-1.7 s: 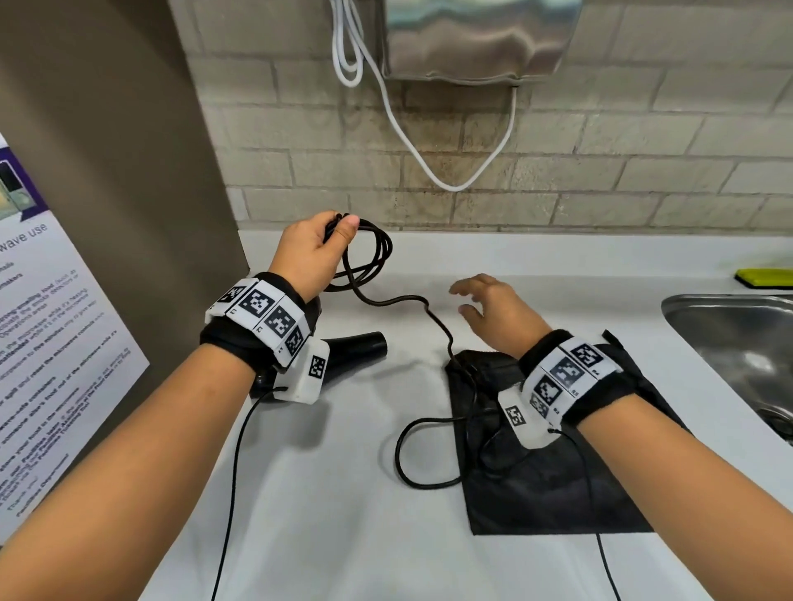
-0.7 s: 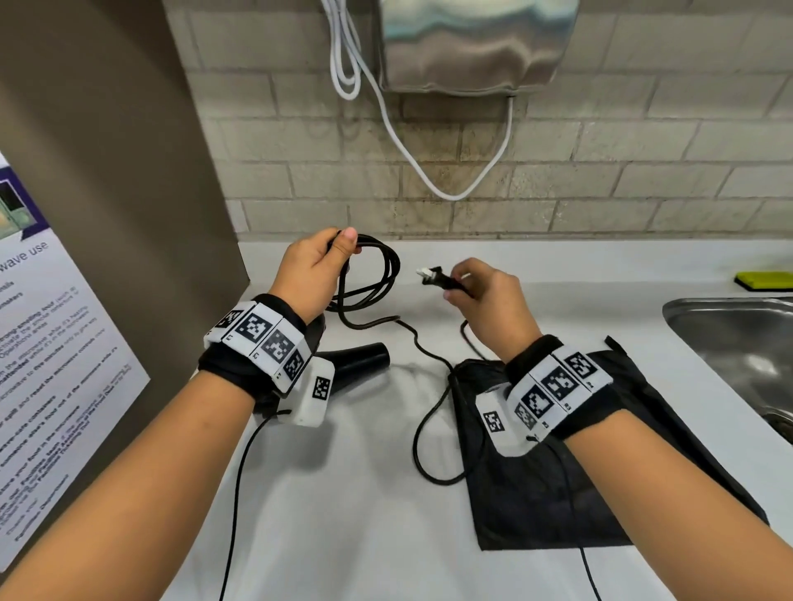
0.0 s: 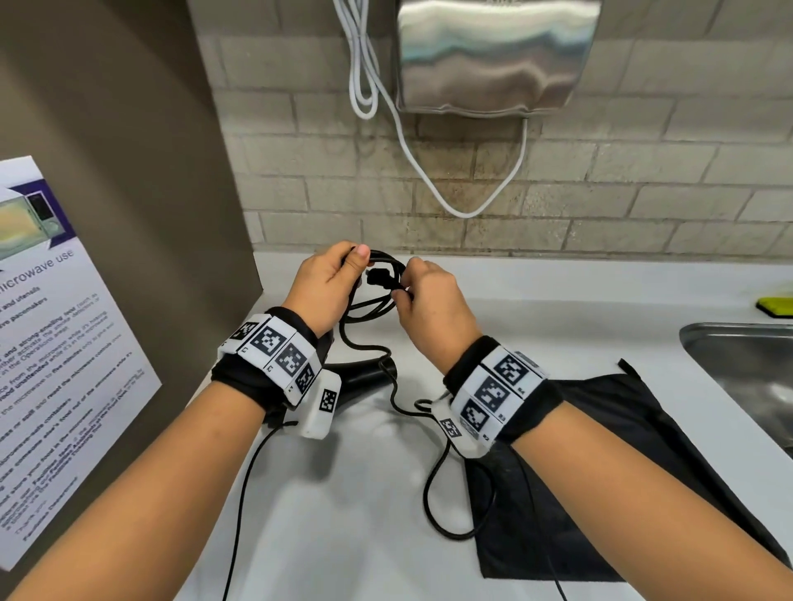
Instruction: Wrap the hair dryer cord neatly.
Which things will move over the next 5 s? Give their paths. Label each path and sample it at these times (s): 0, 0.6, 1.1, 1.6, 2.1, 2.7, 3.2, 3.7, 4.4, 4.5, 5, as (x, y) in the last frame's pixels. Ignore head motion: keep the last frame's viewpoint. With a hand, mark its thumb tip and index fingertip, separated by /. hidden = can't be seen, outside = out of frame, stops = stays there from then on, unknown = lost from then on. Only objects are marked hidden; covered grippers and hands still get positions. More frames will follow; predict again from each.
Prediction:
left hand: (360, 242)/(364, 268) (372, 264)/(377, 266) (369, 267)/(378, 267) (366, 262)/(376, 262) (368, 256)/(372, 262) (373, 257)/(378, 262) (364, 251)/(377, 262) (350, 251)/(365, 269) (346, 243)/(362, 261) (345, 239)/(361, 261) (365, 245)/(369, 269)
right hand: (397, 285)/(402, 279) (394, 259)/(404, 212) (533, 291)/(530, 272) (479, 332)/(474, 315) (445, 261)/(433, 257) (514, 324)/(511, 281) (419, 266)/(405, 265) (529, 323)/(523, 326) (436, 282)/(425, 283) (446, 290)/(433, 288) (501, 335)/(475, 333)

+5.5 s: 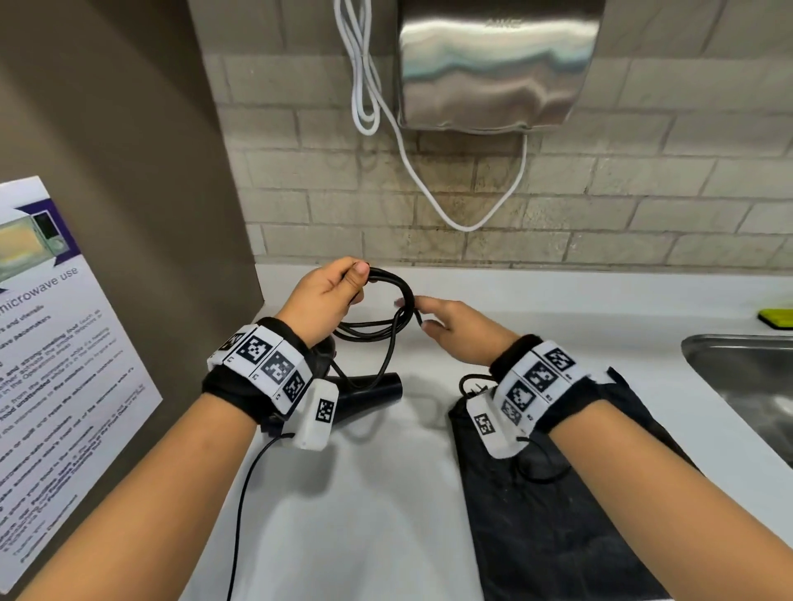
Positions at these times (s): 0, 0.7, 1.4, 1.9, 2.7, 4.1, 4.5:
black hair dryer cord: (379, 306) (379, 313) (379, 325) (375, 314) (394, 315) (382, 310) (381, 310)
left hand: (369, 258)/(368, 284) (357, 254)/(366, 291) (377, 273)/(370, 304) (367, 275)/(374, 288) (392, 293)/(403, 290) (380, 271)/(390, 273) (373, 262)/(385, 272)
right hand: (422, 323)/(394, 304) (494, 345)/(489, 349) (458, 300)/(448, 308) (406, 322)/(401, 336) (432, 225)/(422, 245) (393, 312)/(404, 335) (375, 312)/(380, 330)

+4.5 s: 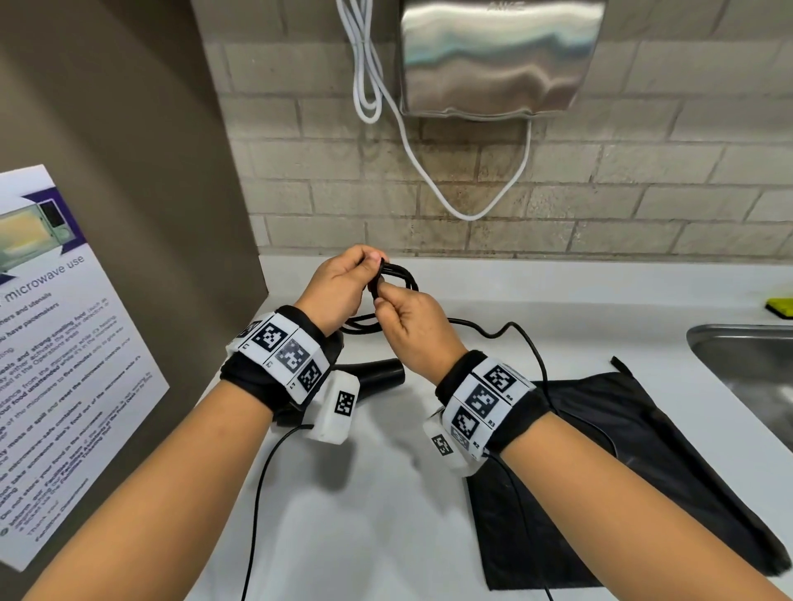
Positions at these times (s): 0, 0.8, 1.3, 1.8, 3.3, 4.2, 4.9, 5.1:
black hair dryer cord: (383, 297) (383, 297) (388, 303) (389, 309) (391, 298) (393, 302) (397, 313) (391, 298)
left hand: (375, 249)/(387, 260) (378, 248)/(380, 268) (381, 250)/(380, 276) (386, 257)/(386, 288) (379, 250)/(385, 282) (385, 251)/(398, 277) (390, 273)/(401, 292) (375, 257)/(391, 277)
right hand: (377, 299)/(382, 317) (421, 304)/(413, 290) (524, 375)/(531, 374) (517, 418)/(519, 413) (411, 288)/(413, 295) (404, 296)/(391, 310) (403, 256)/(403, 253) (452, 235)/(464, 222)

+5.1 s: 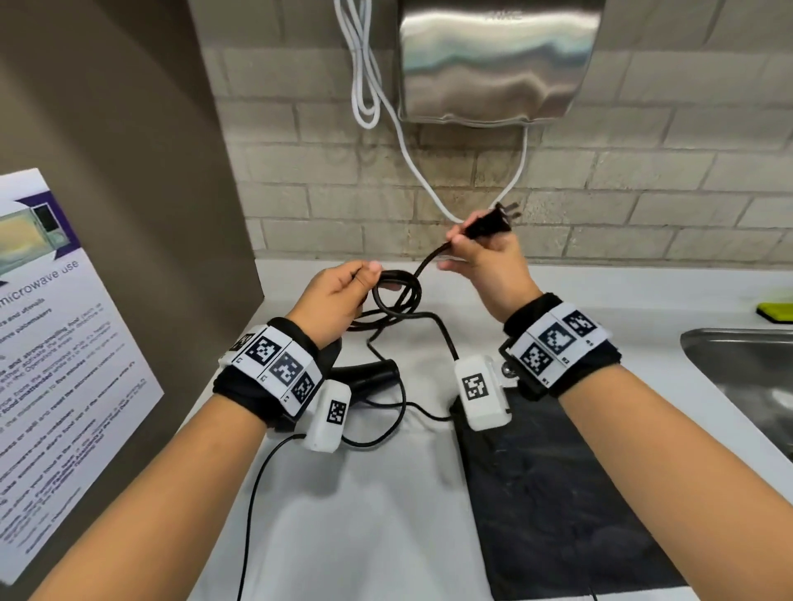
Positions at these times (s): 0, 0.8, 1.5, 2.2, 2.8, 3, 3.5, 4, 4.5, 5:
black hair dryer cord: (390, 304) (392, 301) (390, 300) (392, 307) (393, 312) (390, 310) (378, 311) (381, 315) (370, 308) (384, 316)
left hand: (374, 262)/(390, 283) (360, 254)/(377, 274) (364, 253)/(381, 271) (374, 256)/(389, 279) (373, 256)/(388, 283) (366, 251)/(381, 283) (350, 247)/(357, 284) (360, 251)/(367, 285) (350, 258)/(356, 286) (372, 267)/(377, 289)
right hand: (450, 240)/(464, 228) (555, 368)/(557, 373) (427, 295)/(409, 295) (520, 367)/(504, 355) (403, 330)/(386, 309) (395, 338)/(378, 333) (514, 342)/(507, 345) (391, 333)/(372, 312) (488, 300)/(480, 308) (396, 334)/(373, 315)

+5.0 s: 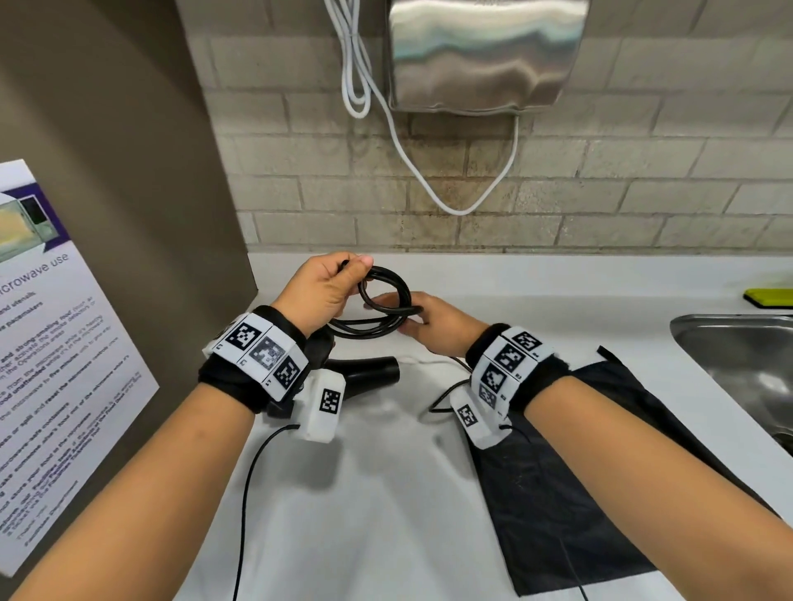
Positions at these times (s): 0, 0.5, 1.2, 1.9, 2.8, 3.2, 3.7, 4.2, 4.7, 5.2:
left hand: (365, 256)/(370, 278) (369, 257)/(363, 288) (369, 262)/(369, 280) (393, 283)/(411, 287) (362, 241)/(375, 251) (387, 256)/(393, 262) (399, 260)/(404, 270) (396, 254)/(398, 272) (385, 248)/(385, 270) (381, 241)/(377, 265)
right hand: (391, 324)/(367, 305) (424, 268)/(417, 270) (408, 277)/(418, 290) (391, 228)/(388, 240) (371, 304)/(372, 315) (379, 315)/(380, 325) (542, 381)/(546, 383) (559, 388)/(557, 386) (498, 306)/(481, 300) (404, 318)/(398, 322)

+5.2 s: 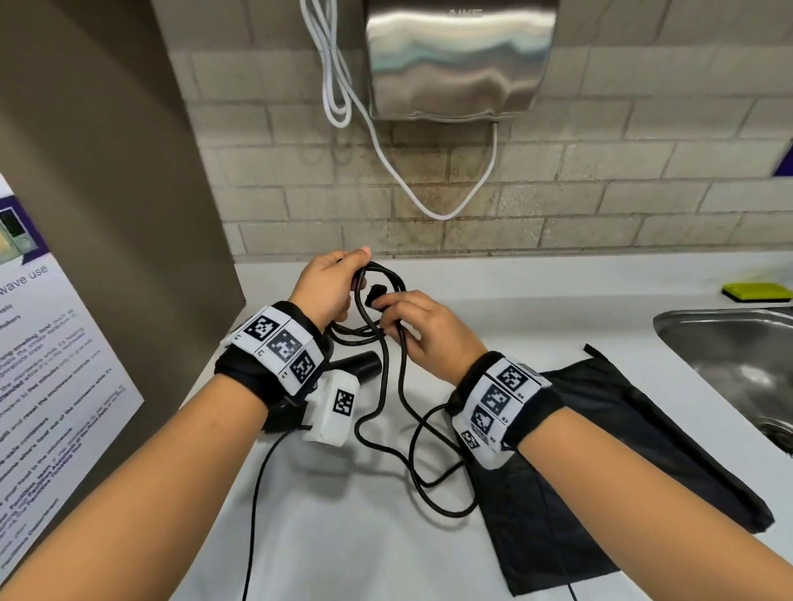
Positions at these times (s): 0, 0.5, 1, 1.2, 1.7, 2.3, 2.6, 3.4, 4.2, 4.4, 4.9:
black hair dryer cord: (369, 307) (369, 311) (383, 312) (373, 302) (360, 304) (358, 306) (347, 301) (352, 308) (362, 312) stops
left hand: (364, 245)/(360, 268) (365, 250)/(370, 269) (375, 253)/(380, 269) (356, 243)/(363, 262) (343, 245)/(347, 265) (346, 248)/(349, 267) (327, 242)/(335, 261) (334, 246)/(344, 266) (348, 249)/(358, 269) (345, 250)/(356, 271) (342, 245)/(347, 272)
right hand: (389, 320)/(383, 325) (383, 285)/(361, 250) (400, 313)/(404, 299) (410, 303)/(414, 300) (496, 334)/(497, 337) (412, 271)/(400, 281) (510, 280)/(502, 285) (397, 283)/(393, 281) (408, 312)/(395, 271) (398, 296)/(396, 302) (472, 332)/(465, 306)

